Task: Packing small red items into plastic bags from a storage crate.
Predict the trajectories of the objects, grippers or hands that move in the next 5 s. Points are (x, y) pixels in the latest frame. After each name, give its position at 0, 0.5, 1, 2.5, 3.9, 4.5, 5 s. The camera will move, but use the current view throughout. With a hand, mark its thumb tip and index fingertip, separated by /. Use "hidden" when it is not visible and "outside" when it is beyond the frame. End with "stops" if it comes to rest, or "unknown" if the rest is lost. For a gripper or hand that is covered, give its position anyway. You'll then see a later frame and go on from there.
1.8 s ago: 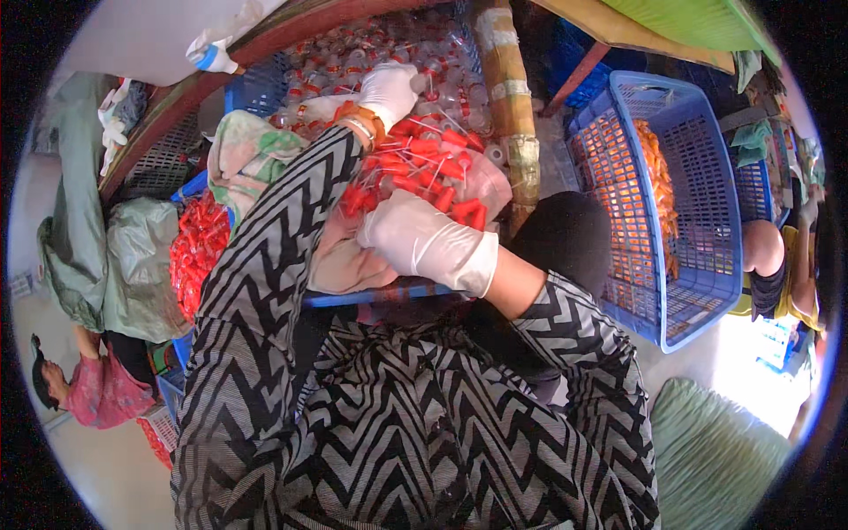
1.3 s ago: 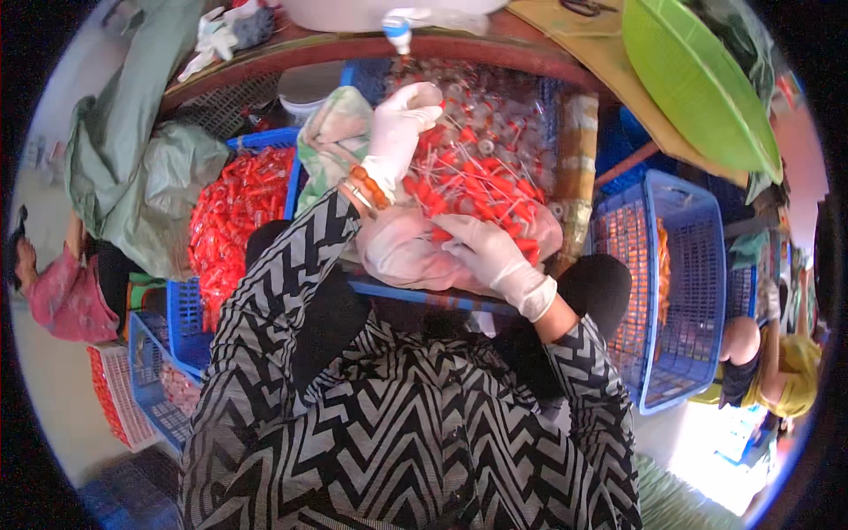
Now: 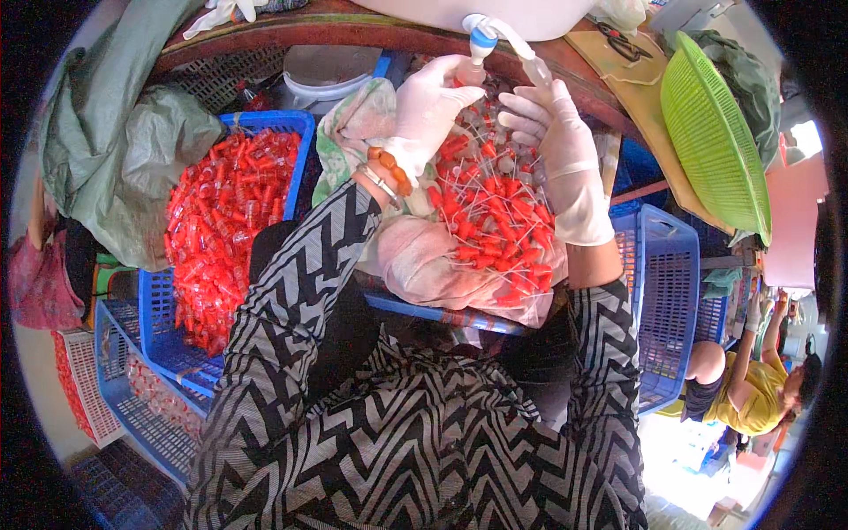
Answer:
small clear plastic bottle: (466, 76) (458, 74) (456, 77) (480, 130) (509, 188) (511, 226) (483, 253)
red cap with white wand: hidden hidden hidden (541, 150) (539, 195) (536, 231) (508, 261)
white tap lever with clear bottle extension: (526, 56) (522, 52) (547, 48) stops
left hand: (479, 90)/(474, 64) (467, 88)/(462, 65) (461, 92)/(458, 70) (487, 146)/(484, 114) (518, 218)/(517, 200) (521, 241)/(532, 214) (496, 275)/(501, 246)
right hand: (561, 81)/(519, 90) (554, 78)/(507, 91) (567, 106)/(526, 111) (551, 158)/(545, 139) (531, 203)/(532, 184) (528, 225)/(520, 229) (516, 250)/(500, 258)

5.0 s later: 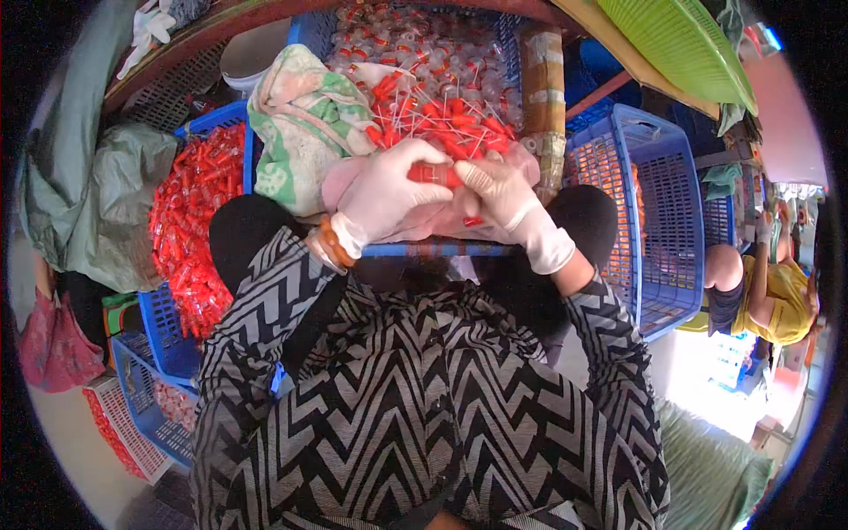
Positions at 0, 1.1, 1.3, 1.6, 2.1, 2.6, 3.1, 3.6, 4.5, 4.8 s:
small clear plastic bottle: (429, 174) (441, 183) (318, 110) hidden hidden hidden hidden hidden hidden hidden
red cap with white wand: (457, 176) (467, 188) (350, 95) hidden hidden hidden hidden hidden hidden hidden
small clear plastic bottle: hidden hidden hidden hidden hidden (441, 66) (359, 33) (363, 17) stops
red cap with white wand: hidden hidden hidden hidden (549, 118) (575, 122) (539, 132) (502, 90) (450, 39) (454, 38)
left hand: (444, 191)/(445, 161) (439, 197)/(445, 158) (345, 128)/(319, 93) (173, 161)/(147, 151) (442, 70)/(442, 67) (449, 82)/(448, 70) (363, 29)/(359, 16) (369, 25)/(358, 7) (375, 25)/(363, 6) (378, 24)/(366, 4)
right hand: (461, 162)/(454, 178) (459, 178)/(461, 195) (460, 114)/(461, 97) (464, 120)/(454, 111) (551, 89)/(519, 84) (577, 91)/(549, 84) (534, 101)/(507, 106) (493, 50)/(462, 60) outside/(416, 14) outside/(420, 9)

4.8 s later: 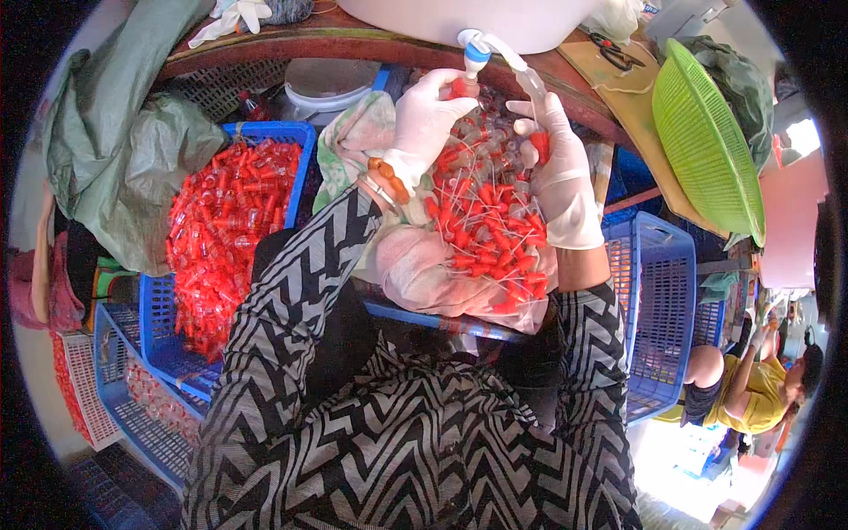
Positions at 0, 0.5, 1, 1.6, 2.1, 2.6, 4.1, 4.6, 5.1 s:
small clear plastic bottle: (464, 87) (468, 113) (493, 172) (506, 188) (499, 203) (486, 261) hidden hidden hidden
red cap with white wand: (539, 144) (527, 153) (529, 173) (530, 196) (519, 211) (505, 260) hidden hidden hidden
red cap with white wand: hidden hidden hidden hidden hidden hidden (591, 243) (587, 235) (574, 231)
left hand: (473, 104)/(467, 78) (474, 129)/(471, 105) (504, 191)/(513, 164) (512, 207)/(518, 192) (501, 219)/(509, 193) (490, 268)/(508, 245) (478, 143)/(478, 133) (468, 149)/(471, 146) (465, 162)/(472, 152)
right hand: (554, 92)/(516, 104) (520, 139)/(507, 148) (497, 156)/(515, 147) (526, 191)/(521, 198) (524, 199)/(506, 232) (502, 256)/(489, 263) (607, 208)/(577, 188) (600, 200)/(572, 185) (588, 198)/(560, 188)

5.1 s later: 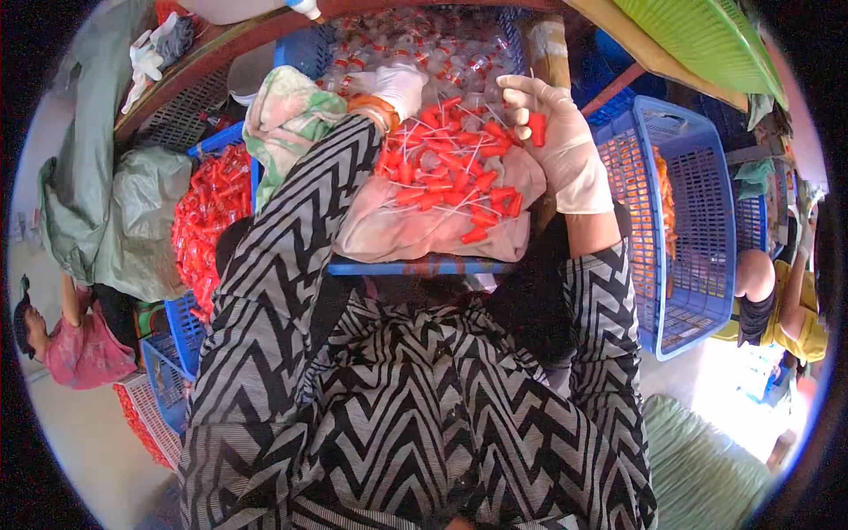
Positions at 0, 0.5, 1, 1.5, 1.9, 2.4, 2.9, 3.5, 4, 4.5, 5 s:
small clear plastic bottle: hidden (368, 59) (333, 35) (339, 26) (344, 25) (341, 27) (372, 38) (413, 104) (422, 107) (435, 118) (465, 149)
red cap with white wand: (537, 126) (531, 124) (517, 136) (442, 7) (439, 37) (431, 43) (435, 48) (449, 73) (459, 92) (476, 117) (493, 147)
left hand: (412, 91)/(419, 79) (378, 56)/(372, 42) (345, 43)/(334, 21) (348, 36)/(335, 20) (358, 32)/(348, 15) (351, 38)/(342, 21) (380, 52)/(369, 31) (431, 114)/(424, 81) (427, 113)/(442, 108) (447, 137)/(451, 102) (463, 169)/(467, 136)
right hand: (539, 82)/(502, 82) (530, 74)/(496, 77) (511, 96)/(483, 103) outside outside/(406, 6) outside/(395, 13) (424, 37)/(413, 50) (396, 63)/(418, 42) (457, 98)/(456, 86) (472, 116)/(467, 113) (492, 154)/(491, 138)

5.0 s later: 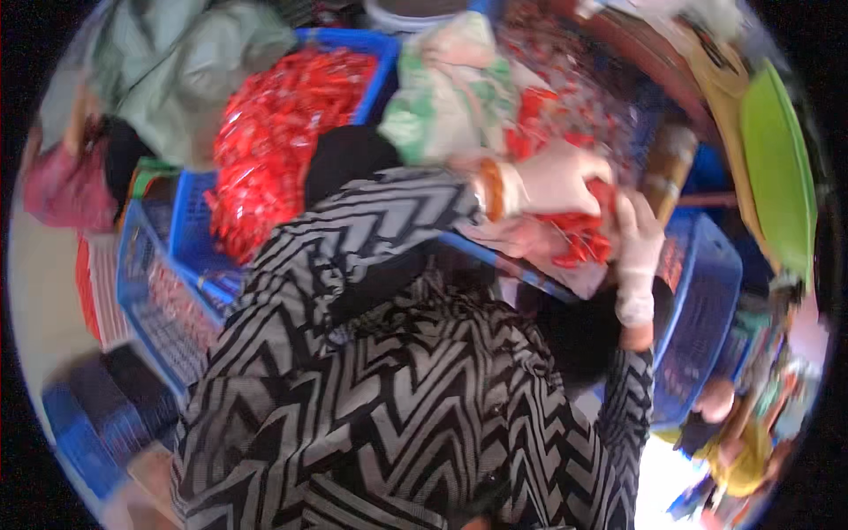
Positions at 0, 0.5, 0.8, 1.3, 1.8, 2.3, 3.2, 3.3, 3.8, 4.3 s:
small clear plastic bottle: (596, 191) (566, 219) (544, 233) (258, 116) hidden hidden hidden hidden hidden hidden
red cap with white wand: (619, 203) (583, 224) (568, 235) (285, 83) hidden hidden hidden hidden hidden hidden
red cap with white wand: hidden hidden hidden hidden (607, 169) (677, 192) (626, 212) (621, 199) (678, 93) (636, 102)
white tap lever with clear bottle extension: (643, 15) (643, 15) (643, 15) (643, 15) (643, 15) (643, 15) (643, 15) (643, 15) (644, 18) (619, 24)
left hand: (594, 209)/(606, 184) (553, 236)/(565, 210) (546, 248)/(546, 226) (286, 115)/(259, 78) (531, 75)/(530, 69) (542, 91)/(556, 90) (561, 37)/(562, 21) (556, 37)/(559, 20) (560, 39)/(558, 18) (565, 40)/(557, 17)
right hand: (613, 207)/(614, 193) (577, 204)/(559, 218) (554, 242)/(554, 226) (570, 180)/(581, 157) (597, 187)/(609, 155) (688, 198)/(675, 167) (634, 186)/(610, 171) (629, 168)/(606, 157) (699, 57)/(666, 46) (648, 62)/(615, 62)

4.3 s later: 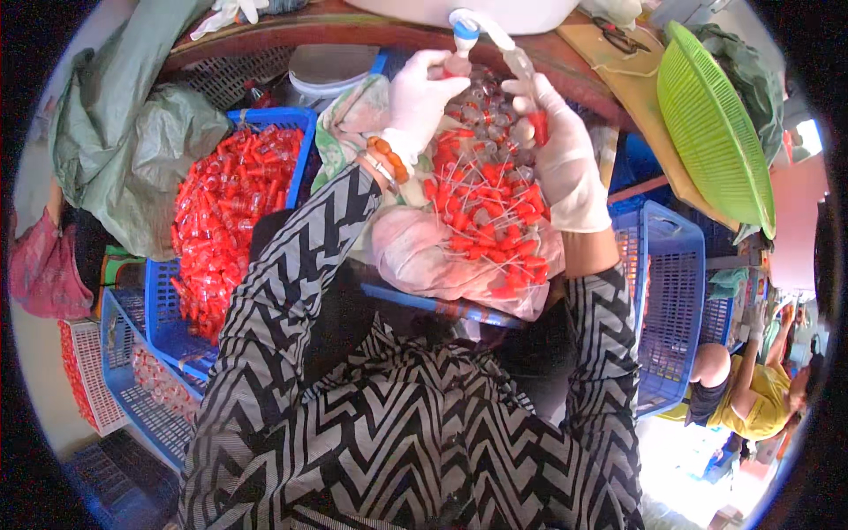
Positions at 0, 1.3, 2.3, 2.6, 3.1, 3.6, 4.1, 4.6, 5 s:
small clear plastic bottle: (456, 68) (466, 119) (496, 249) (482, 238) (483, 271) hidden hidden hidden hidden
red cap with white wand: (538, 125) (517, 142) (517, 244) (512, 246) (504, 272) hidden hidden hidden hidden
small clear plastic bottle: hidden hidden hidden hidden hidden hidden hidden (478, 137) (461, 89)
white tap lever with clear bottle extension: (510, 52) (525, 37) stops
left hand: (465, 81)/(456, 61) (465, 133)/(463, 102) (491, 261)/(505, 241) (486, 258)/(492, 230) (472, 284)/(490, 260) (200, 198)/(184, 176) (477, 209)/(490, 202) (472, 127)/(483, 121) (464, 88)/(462, 78)
right hand: (542, 81)/(512, 91) (511, 133)/(506, 137) (507, 247)/(499, 243) (504, 246)/(507, 233) (498, 270)/(485, 274) (528, 192)/(518, 174) (555, 200)/(556, 182) (569, 185)/(549, 170) (570, 193)/(547, 195)

